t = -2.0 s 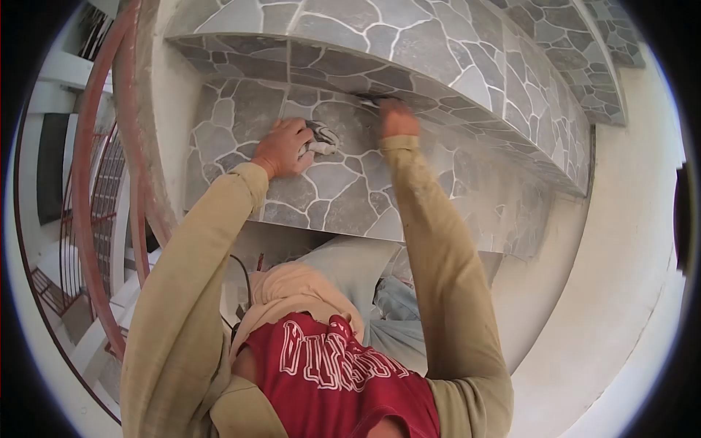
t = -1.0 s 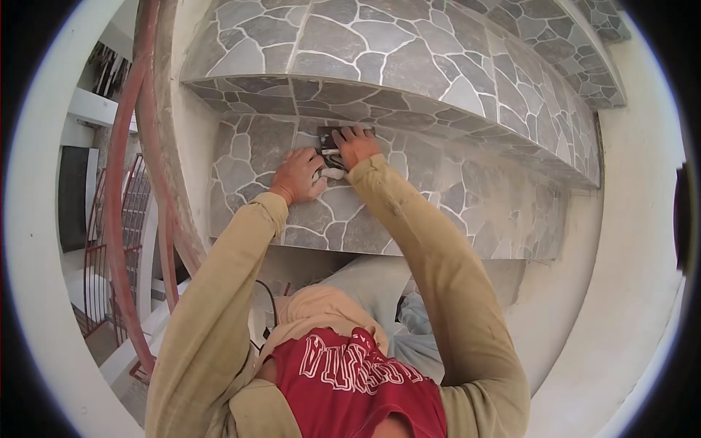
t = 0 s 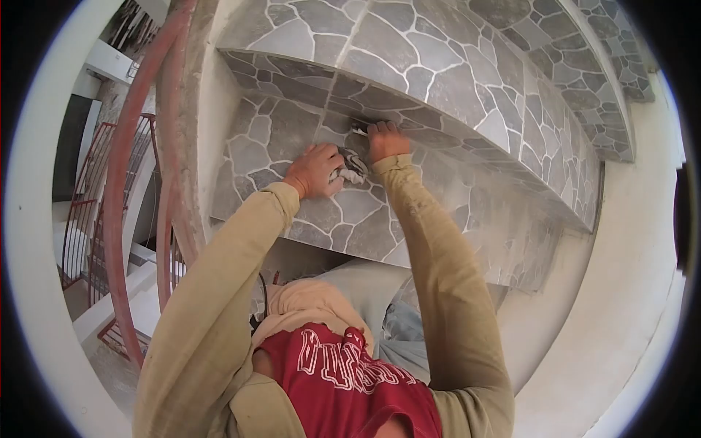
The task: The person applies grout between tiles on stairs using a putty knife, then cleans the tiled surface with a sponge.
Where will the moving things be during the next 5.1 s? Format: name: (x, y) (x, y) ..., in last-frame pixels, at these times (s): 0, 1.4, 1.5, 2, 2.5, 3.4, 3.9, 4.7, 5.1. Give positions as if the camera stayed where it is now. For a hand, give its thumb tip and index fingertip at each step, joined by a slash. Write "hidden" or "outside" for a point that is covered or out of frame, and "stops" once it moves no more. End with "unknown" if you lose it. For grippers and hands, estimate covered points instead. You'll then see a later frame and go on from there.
black and white striped rag: (349, 166) (376, 145) (322, 124) (525, 219) (297, 114) (521, 238) (441, 167) (512, 240) (414, 160)
wide dark putty knife: (363, 128) (530, 318) (536, 329) (535, 317) (526, 313) (534, 324) (537, 333) (537, 333) (540, 351)
left hand: (339, 180)/(339, 166) (369, 155)/(372, 145) (331, 138)/(330, 126) (504, 222)/(514, 218) (307, 123)/(297, 115) (509, 230)/(515, 229) (442, 175)/(449, 166) (507, 232)/(513, 227) (423, 173)/(426, 159)
right hand: (375, 133)/(374, 130) (522, 322)/(527, 321) (529, 332)/(532, 330) (530, 323)/(539, 319) (523, 319)/(529, 315) (529, 329)/(534, 327) (533, 337)/(538, 331) (534, 336)/(537, 332) (538, 353)/(540, 346)

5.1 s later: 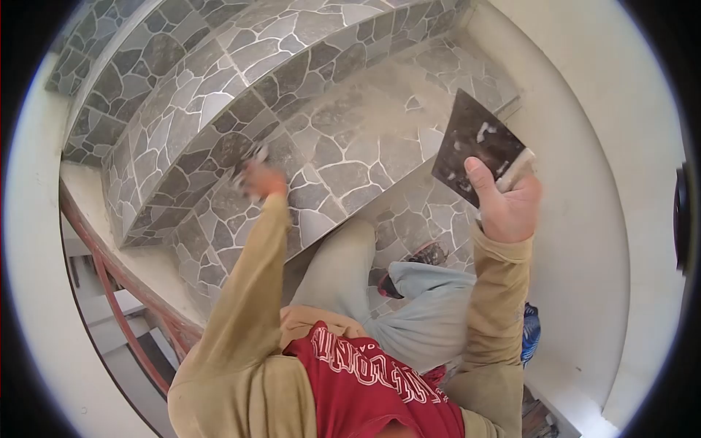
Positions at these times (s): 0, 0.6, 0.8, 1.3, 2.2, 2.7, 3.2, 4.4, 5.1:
black and white striped rag: (253, 168) (255, 247) (301, 226) (347, 152) (302, 219) (408, 123) (217, 205) (264, 97) (221, 123)
wide dark putty knife: (480, 150) (486, 157) (463, 150) (480, 146) (480, 156) (450, 129) (457, 149) (467, 139) (475, 151)
left hand: (268, 164)/(261, 156) (253, 254)/(262, 242) (294, 242)/(309, 234) (329, 167)/(350, 159) (294, 233)/(310, 226) (432, 150)/(447, 137) (228, 207)/(223, 197) (259, 118)/(270, 111) (206, 148)/(227, 137)
right hand: (474, 159)/(474, 146) (476, 162)/(479, 152) (456, 156)/(458, 144) (472, 145)/(473, 146) (475, 153)/(476, 160) (449, 131)/(458, 138) (454, 153)/(457, 137) (465, 144)/(464, 139) (480, 155)/(477, 158)

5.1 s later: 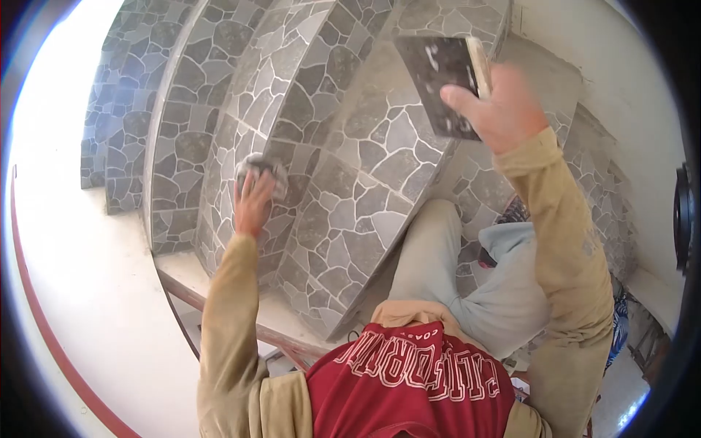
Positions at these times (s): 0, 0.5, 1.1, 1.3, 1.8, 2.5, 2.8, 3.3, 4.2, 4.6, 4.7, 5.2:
black and white striped rag: (263, 176) (309, 69) (293, 170) (280, 196) (355, 9) (326, 161) (372, 76) (368, 78) (314, 186) (314, 185) (314, 182) (315, 179)
wide dark putty knife: (445, 85) (416, 122) (409, 140) (411, 143) (415, 150) (422, 159) (414, 148) (435, 153) (384, 156) (427, 65) (387, 83) (366, 77)
left hand: (262, 201)/(274, 185) (305, 87)/(319, 74) (293, 187)/(300, 173) (279, 212)/(287, 197) (368, 21)/(377, 8) (335, 148)/(324, 151) (368, 94)/(370, 80) (379, 80)/(377, 68) (319, 187)/(313, 180) (320, 182)/(314, 177) stops
right hand: (448, 86)/(457, 91) (445, 133)/(437, 123) (444, 163)/(438, 157) (438, 174)/(429, 167) (477, 164)/(473, 159) (442, 171)/(443, 161) (427, 154)/(426, 141) (459, 166)/(452, 153) (381, 166)/(387, 155) (412, 74)/(426, 67) (383, 91)/(396, 84) (362, 78)/(370, 76)

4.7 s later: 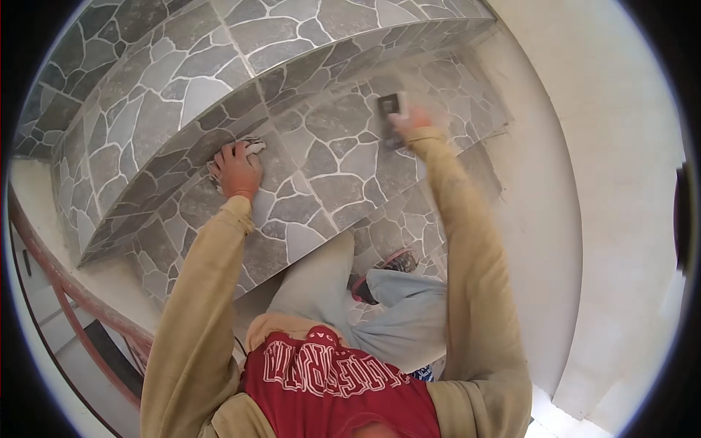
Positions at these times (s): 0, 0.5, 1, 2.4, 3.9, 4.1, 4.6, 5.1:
wide dark putty knife: (391, 114) (378, 94) (374, 96) (387, 76) (371, 93) (368, 89) (358, 94) (373, 84)
right hand: (385, 119)/(394, 119) (377, 92)/(380, 94) (374, 93)/(379, 94) (389, 75)/(395, 79) (369, 100)/(367, 96) (365, 100)/(365, 98) (366, 96)/(366, 94) (375, 89)/(375, 89)

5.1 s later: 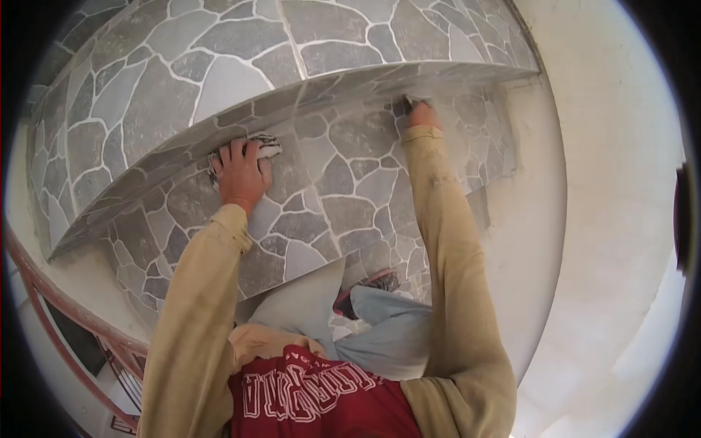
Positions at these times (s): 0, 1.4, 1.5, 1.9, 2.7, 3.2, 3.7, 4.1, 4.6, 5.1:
wide dark putty knife: (409, 105) (419, 114) (425, 113) (424, 115) (408, 119) (408, 113) (409, 113) (404, 114) (408, 116) (396, 115)
right hand: (409, 112)/(408, 111) (418, 110)/(423, 106) (416, 111)/(425, 105) (418, 109)/(428, 104) (409, 111)/(415, 106) (408, 108)/(414, 106) (404, 109)/(409, 107) (404, 110)/(413, 110) (407, 111)/(413, 109) (393, 115)/(405, 110)

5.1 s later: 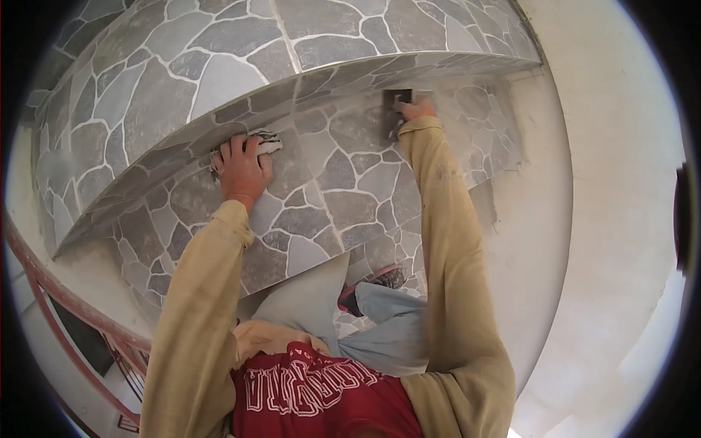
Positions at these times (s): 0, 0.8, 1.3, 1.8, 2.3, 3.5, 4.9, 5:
wide dark putty knife: (396, 108) (376, 120) (382, 114) (371, 112) (378, 111) (360, 113) (398, 100) (349, 118)
right hand: (394, 109)/(405, 104) (389, 124)/(386, 119) (395, 116)/(395, 112) (381, 117)/(371, 109) (394, 109)/(391, 110) (371, 110)/(365, 106) (397, 106)/(398, 104) (360, 119)/(360, 118)

